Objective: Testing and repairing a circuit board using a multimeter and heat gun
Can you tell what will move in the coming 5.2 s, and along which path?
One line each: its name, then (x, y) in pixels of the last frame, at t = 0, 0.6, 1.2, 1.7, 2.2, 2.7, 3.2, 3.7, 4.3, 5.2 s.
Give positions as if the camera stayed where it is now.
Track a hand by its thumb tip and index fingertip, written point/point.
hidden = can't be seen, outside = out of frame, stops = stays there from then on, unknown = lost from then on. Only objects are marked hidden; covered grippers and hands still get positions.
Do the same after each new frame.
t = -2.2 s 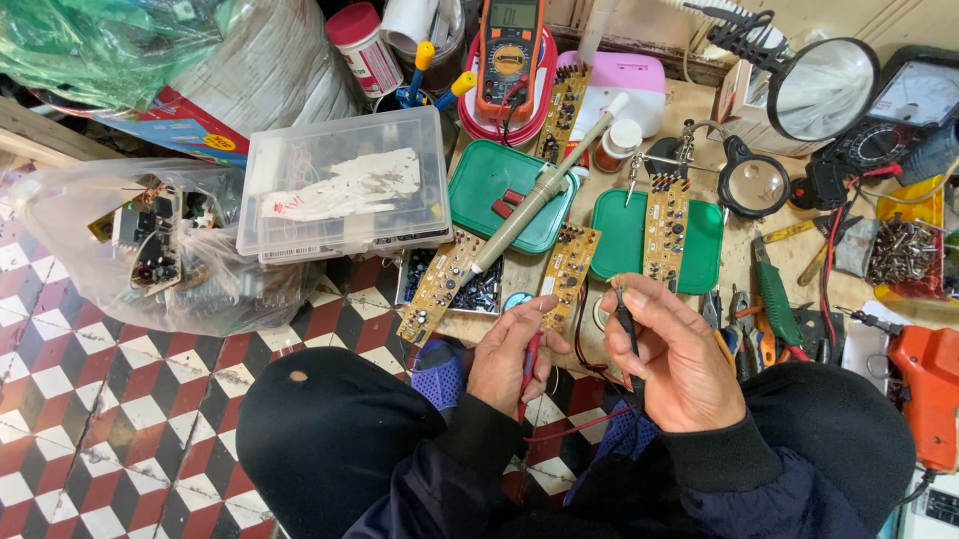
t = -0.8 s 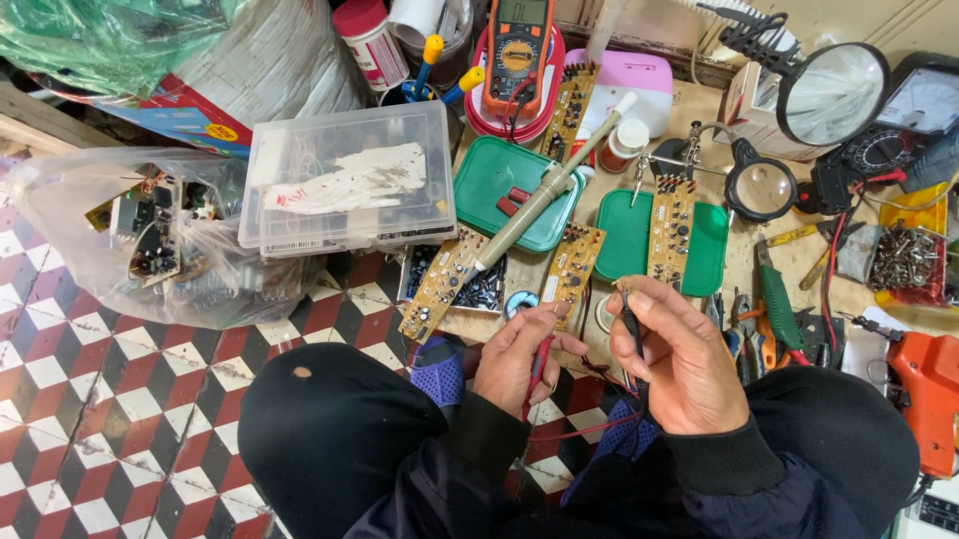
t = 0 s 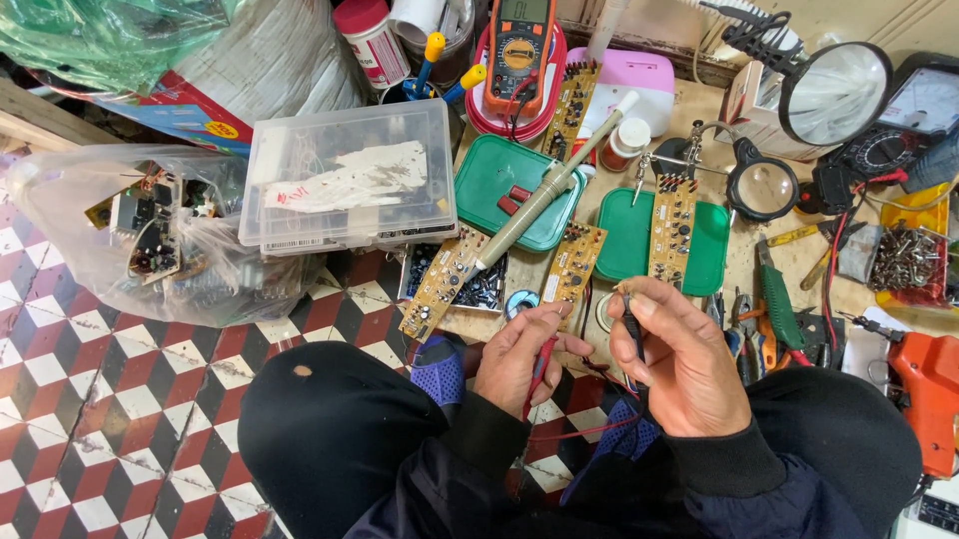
red multimeter probe: (538, 368) (533, 337) (536, 336) (535, 337) (535, 338) (535, 339) (535, 340) (547, 348) stops
black multimeter probe: (634, 332) (612, 323) (629, 331) (628, 332) (628, 333) (628, 332) (628, 334) (628, 345) (622, 349) (634, 347)
small electronic component with wire leads: (620, 287) (591, 297) (583, 302) (581, 303) (579, 303) (579, 304) (579, 306) (587, 317) stops
left hand: (549, 316)/(565, 309) (567, 321)/(568, 300) (570, 320)/(570, 302) (567, 322)/(572, 302) (566, 317)/(570, 299) (566, 317)/(568, 300) (566, 320)/(569, 303) (572, 335)/(576, 320) (569, 342)/(573, 327) (570, 331)/(566, 294)
right hand: (640, 302)/(625, 281) (611, 313)/(600, 296) (598, 323)/(589, 305) (598, 323)/(588, 305) (595, 317)/(584, 303) (596, 317)/(582, 304) (596, 321)/(582, 307) (599, 338)/(593, 316) (595, 341)/(590, 323) (606, 340)/(599, 320)

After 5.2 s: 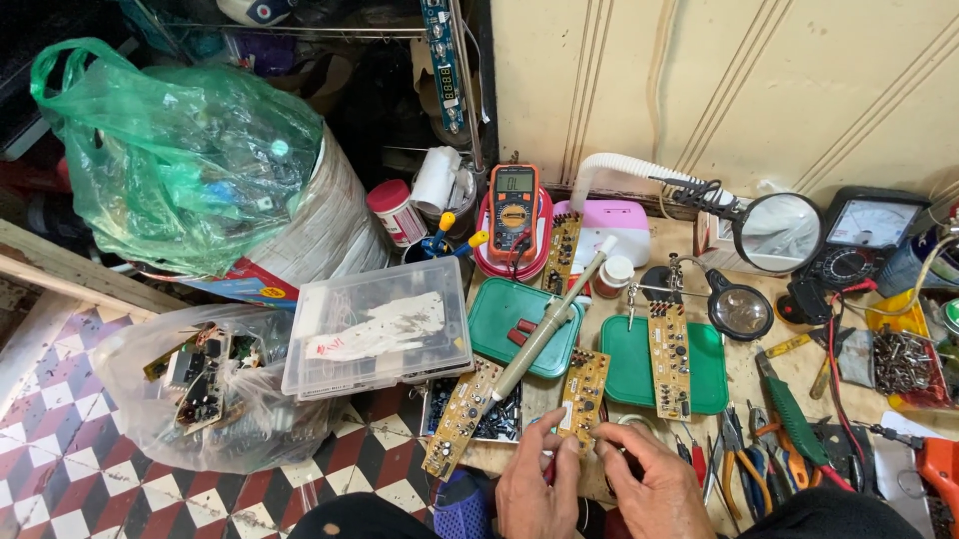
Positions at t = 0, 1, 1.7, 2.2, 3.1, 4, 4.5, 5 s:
red multimeter probe: (548, 470) (504, 396) hidden hidden (495, 416) (488, 433) (487, 433) (466, 430)
black multimeter probe: (631, 463) (599, 398) (534, 238) (532, 238) (620, 272) (608, 446) (612, 446) (577, 262)
small electronic component with wire leads: (584, 436) (553, 354) hidden hidden hidden hidden hidden hidden
left hand: (568, 450)/(561, 415) (537, 364)/(542, 359) (537, 406)/(543, 404) (553, 411)/(556, 417) (528, 380)/(533, 374) (528, 411)/(534, 411) (525, 405)/(528, 404) (487, 390)/(499, 385)
right hand: (604, 457)/(596, 437) (575, 365)/(556, 357) (517, 216)/(531, 219) (517, 215)/(534, 217) (591, 256)/(577, 244) (581, 402)/(558, 381) (584, 398)/(561, 380) (551, 259)/(555, 269)

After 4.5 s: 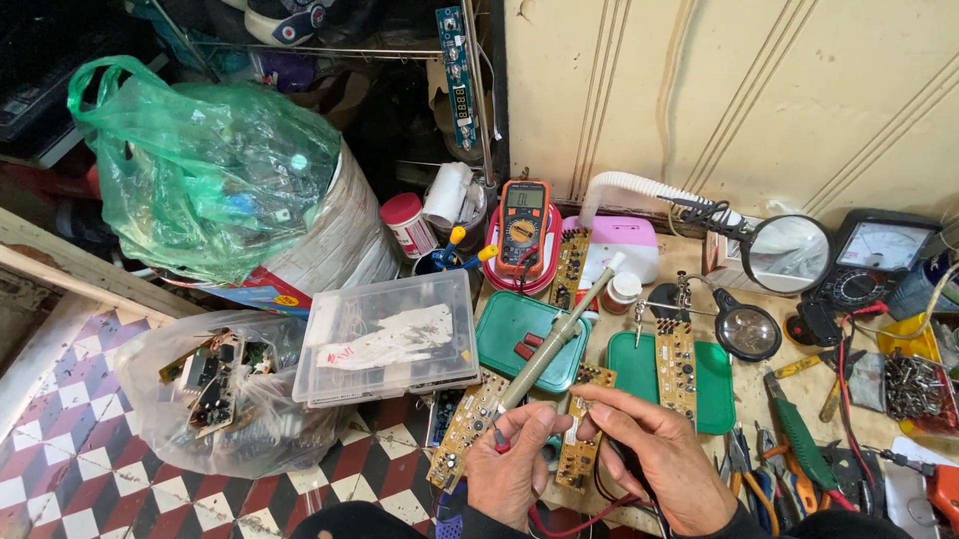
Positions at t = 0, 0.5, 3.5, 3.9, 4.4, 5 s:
red multimeter probe: (502, 443) (480, 439) hidden (531, 421) (528, 452) (529, 471)
black multimeter probe: (631, 461) (596, 272) (553, 249) (632, 419) (666, 499) (656, 511)
left hand: (541, 416)/(544, 415) (502, 399)/(514, 394) (572, 445)/(572, 446) (565, 391)/(575, 386) (569, 426)/(576, 421) (578, 452)/(576, 444)
right hand: (603, 411)/(578, 392) (570, 268)/(573, 279) (549, 234)/(563, 229) (620, 367)/(596, 349) (629, 447)/(604, 409) (619, 456)/(594, 434)

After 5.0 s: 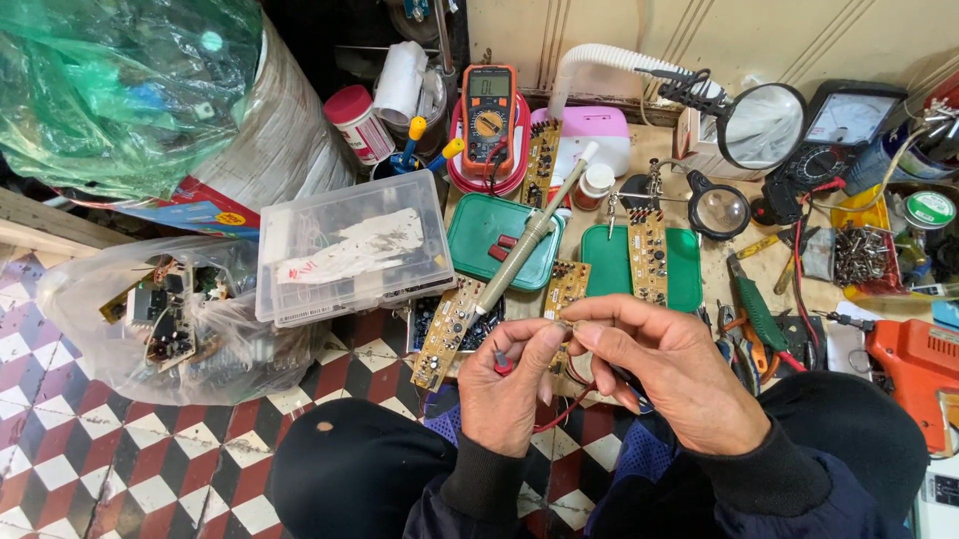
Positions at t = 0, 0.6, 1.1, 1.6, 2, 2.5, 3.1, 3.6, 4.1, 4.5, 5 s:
red multimeter probe: (503, 364) (504, 364) (515, 355) (526, 347) (532, 350) (529, 352) (531, 351) (531, 351) (529, 356) (528, 360) (527, 350)
black multimeter probe: (631, 382) (624, 383) (630, 357) (640, 360) (632, 361) (628, 362) (624, 359) (624, 357) (622, 345) (621, 336) (615, 327)
small electronic component with wire leads: (565, 323) (568, 325) (585, 311) (586, 316) (582, 322) (577, 324) (576, 324) (574, 323) (567, 326) (569, 332) (563, 320)
left hand: (552, 340)/(549, 333) (554, 340)/(552, 335) (522, 332)/(542, 343) (560, 326)/(565, 314) (573, 329)/(576, 316) (567, 332)/(569, 322) (564, 330)/(570, 321) (560, 330)/(568, 320) (552, 343)/(556, 331) (553, 345)/(557, 338) (546, 337)/(550, 326)
right hand: (594, 335)/(568, 320) (594, 335)/(571, 327) (608, 319)/(592, 308) (612, 324)/(599, 311) (605, 334)/(591, 321) (598, 335)/(584, 323) (596, 334)/(582, 323) (596, 334)/(583, 322) (591, 337)/(576, 334) (588, 339)/(572, 336) (581, 327)/(566, 327)

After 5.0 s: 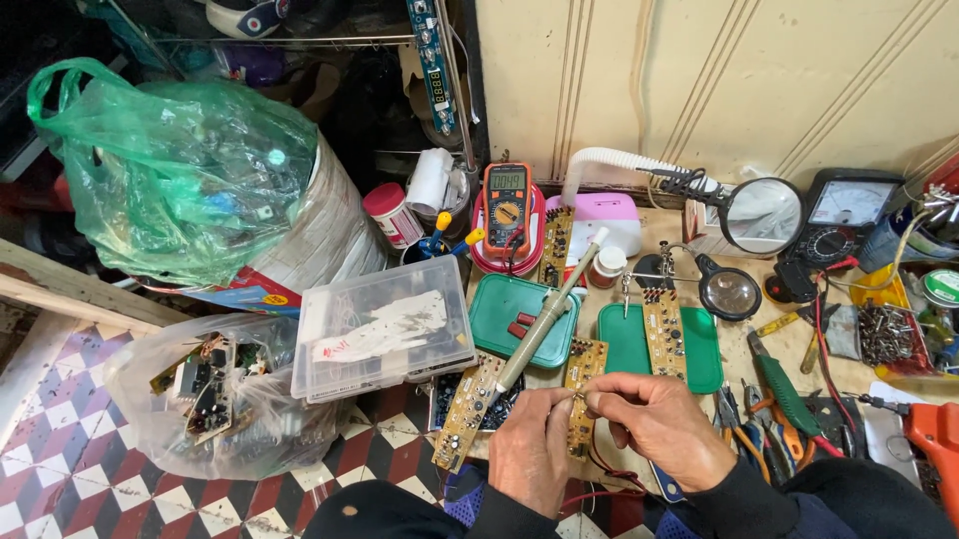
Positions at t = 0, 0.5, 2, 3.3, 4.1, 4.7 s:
red multimeter probe: (545, 424) (538, 407) (524, 299) (522, 303) stops
black multimeter probe: (631, 401) (622, 383) (601, 287) (596, 293) stops
small electronic component with wire leads: (580, 394) (569, 380) (554, 279) stops
left hand: (563, 411)/(567, 400) (555, 397)/(557, 389) (544, 284)/(544, 284) (540, 289)/(542, 289) stops
right hand: (597, 401)/(583, 400) (585, 386)/(571, 387) (571, 288)/(554, 286) stops

